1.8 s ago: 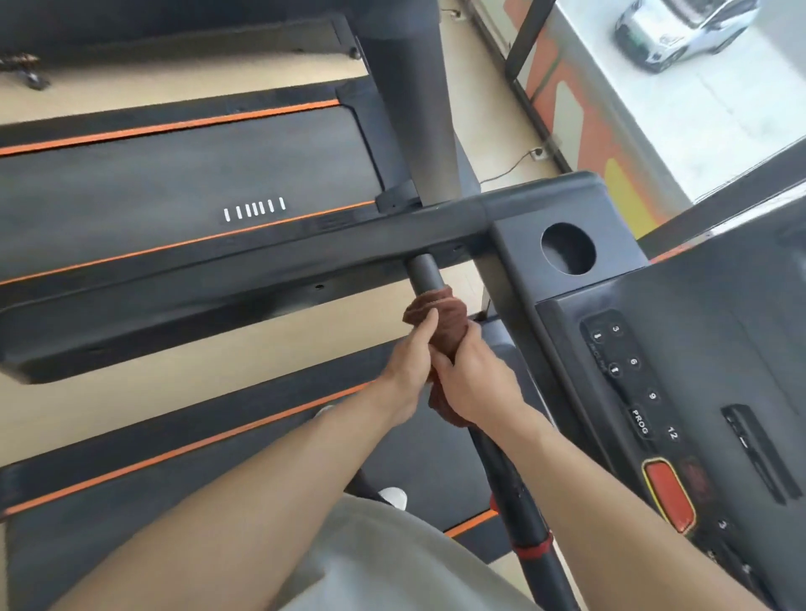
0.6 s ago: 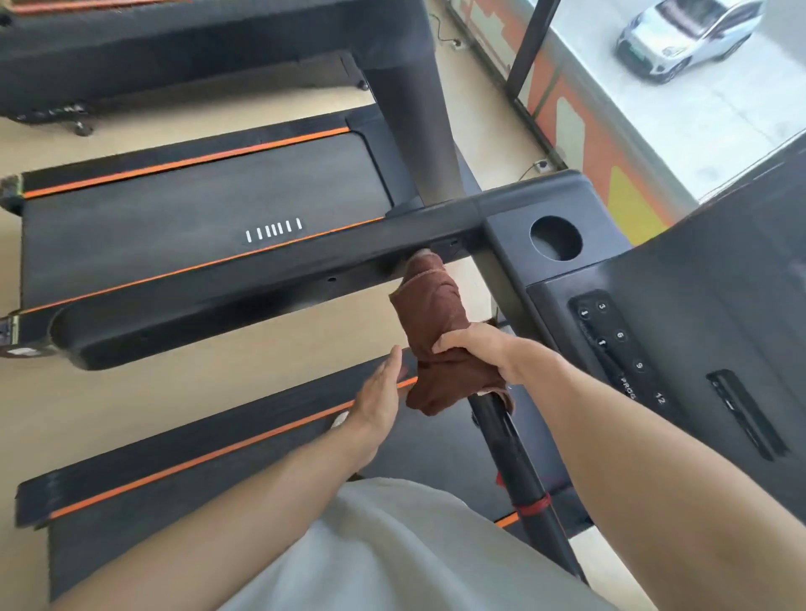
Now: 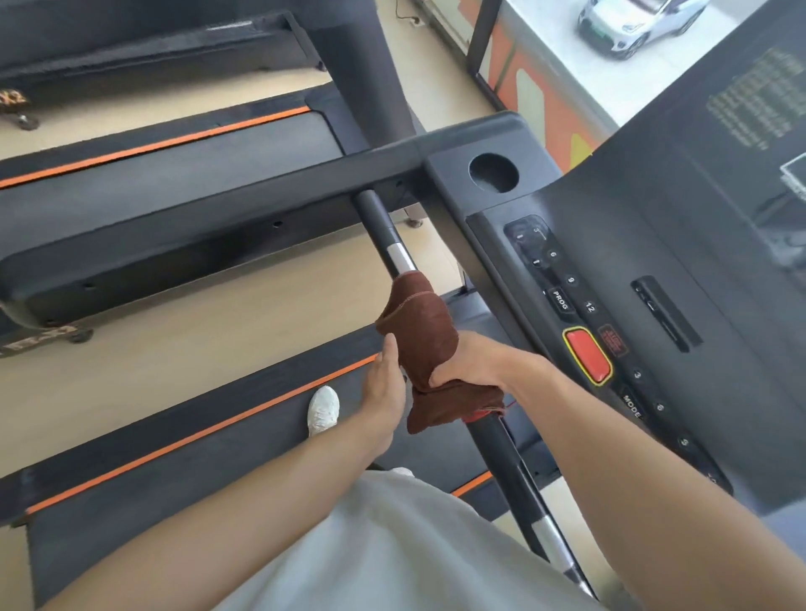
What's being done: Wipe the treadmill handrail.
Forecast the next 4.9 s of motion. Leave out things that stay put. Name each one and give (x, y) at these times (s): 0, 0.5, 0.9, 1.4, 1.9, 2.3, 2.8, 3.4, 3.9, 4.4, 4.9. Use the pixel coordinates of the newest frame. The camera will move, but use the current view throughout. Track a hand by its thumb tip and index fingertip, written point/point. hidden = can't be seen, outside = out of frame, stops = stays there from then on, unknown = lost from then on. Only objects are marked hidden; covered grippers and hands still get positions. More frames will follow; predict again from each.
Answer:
brown cleaning cloth: (431, 349) (426, 352) (391, 266) (406, 293) (428, 337) (448, 379) (442, 363) (386, 269) (400, 272) (382, 340) (460, 583)
left hand: (388, 327)/(398, 343) (362, 300)/(376, 315) (328, 235)/(349, 245) (394, 212)/(410, 212) (429, 272)/(432, 273) (456, 319)/(456, 313) (437, 333)/(450, 303) (332, 237)/(344, 229) (392, 294)/(399, 300) (383, 349)/(386, 351) (456, 550)/(459, 597)
right hand: (425, 386)/(432, 366) (397, 305)/(423, 290) (353, 207)/(355, 214) (367, 265)/(379, 270) (422, 301)/(421, 289) (437, 340)/(434, 321) (433, 350)/(451, 321) (351, 195)/(376, 206) (387, 262)/(419, 285) (401, 330)/(414, 318) (515, 536)/(572, 506)

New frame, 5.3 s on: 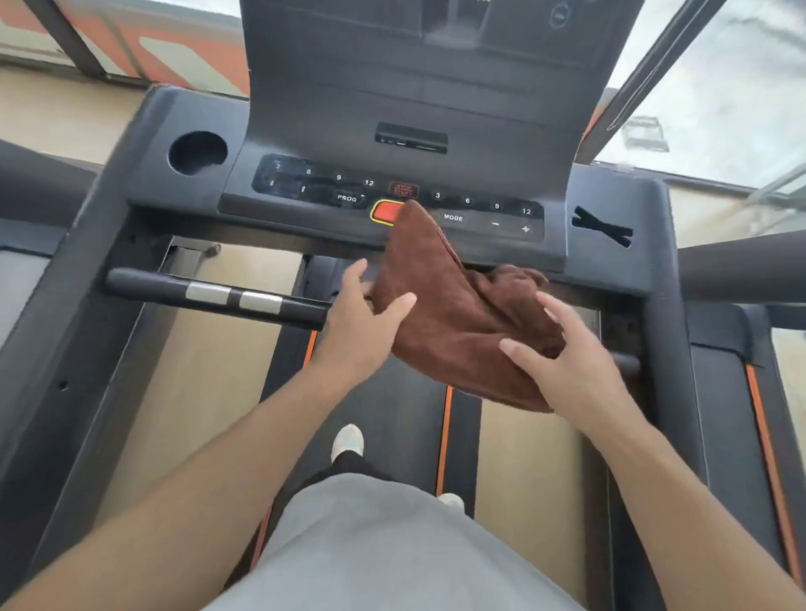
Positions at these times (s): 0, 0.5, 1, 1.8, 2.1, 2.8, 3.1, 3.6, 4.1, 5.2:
brown cleaning cloth: (461, 317) (463, 354) (548, 368) (552, 369) (495, 341) (540, 367) (587, 368) (476, 339) (589, 361) outside
left hand: (414, 295)/(375, 260) (370, 358)/(387, 283) (396, 367)/(373, 292) (369, 371)/(368, 287) (367, 369)/(369, 287) (384, 355)/(370, 305) (380, 372)/(371, 302) (366, 361)/(372, 304) (427, 350)/(417, 281) outside
right hand: (500, 343)/(535, 294) (385, 351)/(392, 311) (503, 373)/(517, 349) (507, 380)/(513, 368) (407, 342)/(413, 321) (533, 377)/(529, 353) (568, 376)/(574, 356) (406, 350)/(404, 314) (579, 391)/(601, 333) outside

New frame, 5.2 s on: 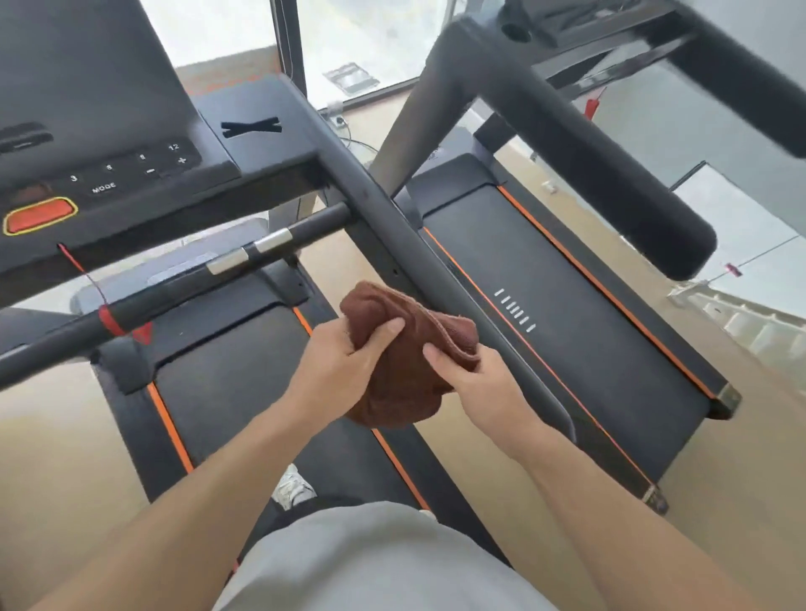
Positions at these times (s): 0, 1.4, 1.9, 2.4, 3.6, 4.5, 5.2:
brown cleaning cloth: (403, 355) (418, 284) (380, 226) (420, 279) (451, 315) (395, 255) (511, 404)
left hand: (396, 318)/(400, 331) (393, 266)/(382, 276) (353, 217)/(353, 231) (405, 272)/(382, 277) (423, 312)/(405, 311) (380, 257)/(368, 263) (520, 416)/(484, 398)
right hand: (426, 350)/(417, 332) (386, 239)/(390, 200) (333, 183)/(312, 174) (383, 234)/(397, 201) (409, 279)/(404, 235) (363, 212)/(361, 176) (523, 373)/(504, 355)

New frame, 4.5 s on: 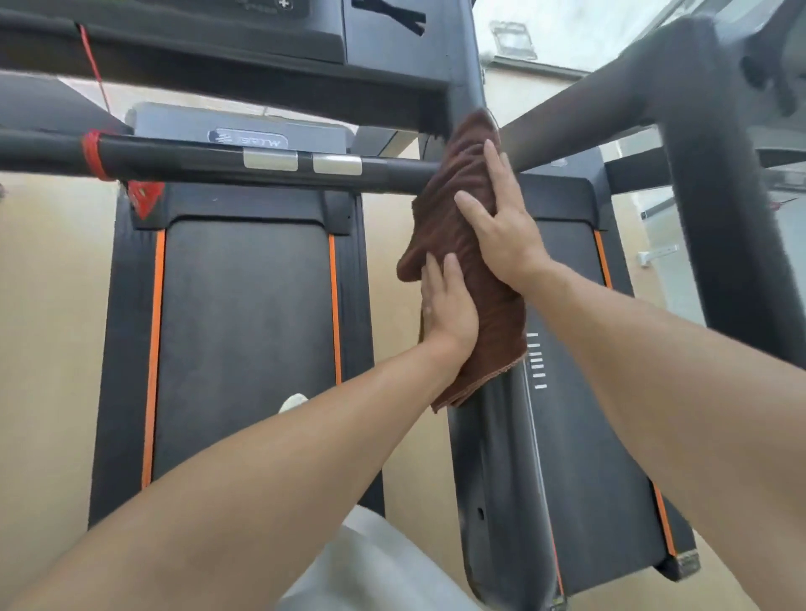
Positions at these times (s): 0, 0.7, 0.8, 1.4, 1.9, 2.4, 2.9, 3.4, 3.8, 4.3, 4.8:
brown cleaning cloth: (466, 262) (497, 518) (502, 539) (505, 497) (472, 312) (465, 177) (414, 50) (418, 39) (412, 68) (411, 44) (444, 86)
left hand: (447, 254)/(428, 250) (501, 546)/(470, 489) (506, 582)/(470, 511) (517, 507)/(478, 454) (468, 288)/(446, 269) (428, 123)/(434, 100) (350, 18)/outside outside outside outside outside
right hand: (460, 192)/(484, 145) (535, 498)/(521, 453) (541, 518)/(525, 484) (533, 448)/(529, 400) (497, 223)/(500, 192) (452, 59)/(437, 50) outside (376, 24)/outside outside (358, 12)/outside (464, 0)/(480, 26)

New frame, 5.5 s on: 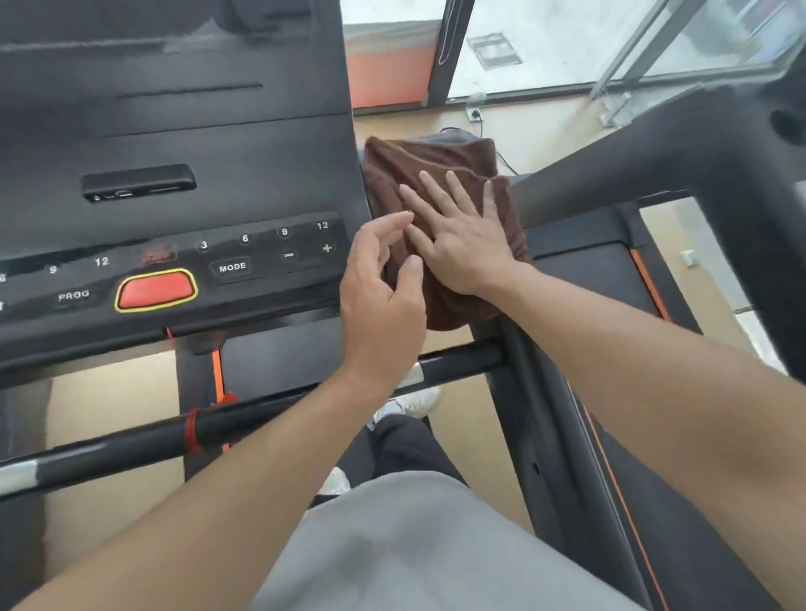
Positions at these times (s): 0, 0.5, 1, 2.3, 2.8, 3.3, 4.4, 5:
brown cleaning cloth: (443, 227) (555, 446) (526, 374) outside outside outside outside outside
left hand: (412, 264)/(415, 222) (500, 404)/(516, 384) (469, 418)/(481, 398) outside outside outside outside outside
right hand: (411, 224)/(408, 186) (515, 443)/(574, 371) (496, 313)/(493, 274) outside outside outside outside outside

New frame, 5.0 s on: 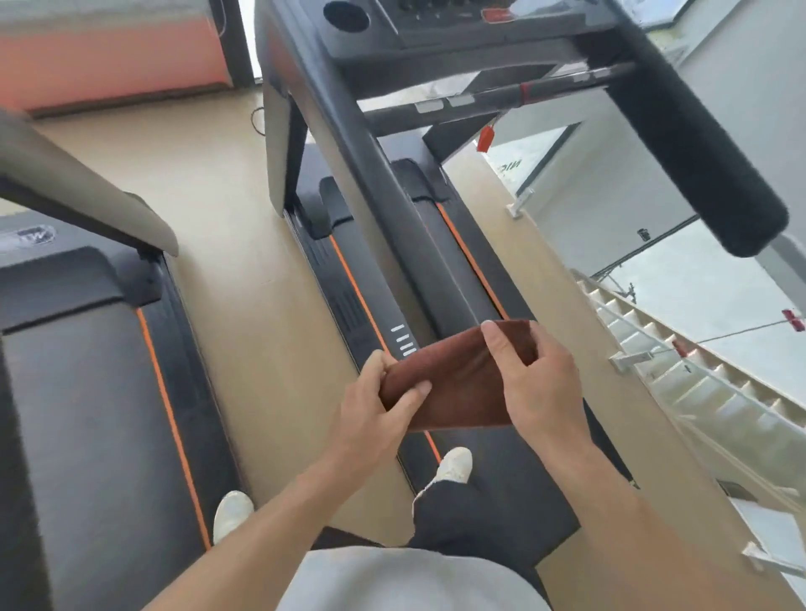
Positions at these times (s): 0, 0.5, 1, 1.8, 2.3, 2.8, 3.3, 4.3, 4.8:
brown cleaning cloth: (458, 378) (462, 321) (392, 208) (398, 227) (459, 332) (479, 351) (460, 331) (383, 200) (379, 195)
left hand: (422, 380)/(400, 388) (443, 280)/(403, 269) (366, 154)/(336, 140) (377, 178)/(351, 158) (436, 289)/(405, 268) (462, 347)/(433, 330) (425, 287)/(397, 273) (352, 138)/(328, 130) (352, 141)/(331, 150)
right hand: (489, 321)/(490, 342) (443, 266)/(437, 258) (376, 144)/(370, 160) (388, 168)/(385, 180) (442, 275)/(436, 263) (460, 324)/(457, 289) (434, 267)/(435, 254) (366, 126)/(364, 145) (365, 127)/(363, 142)

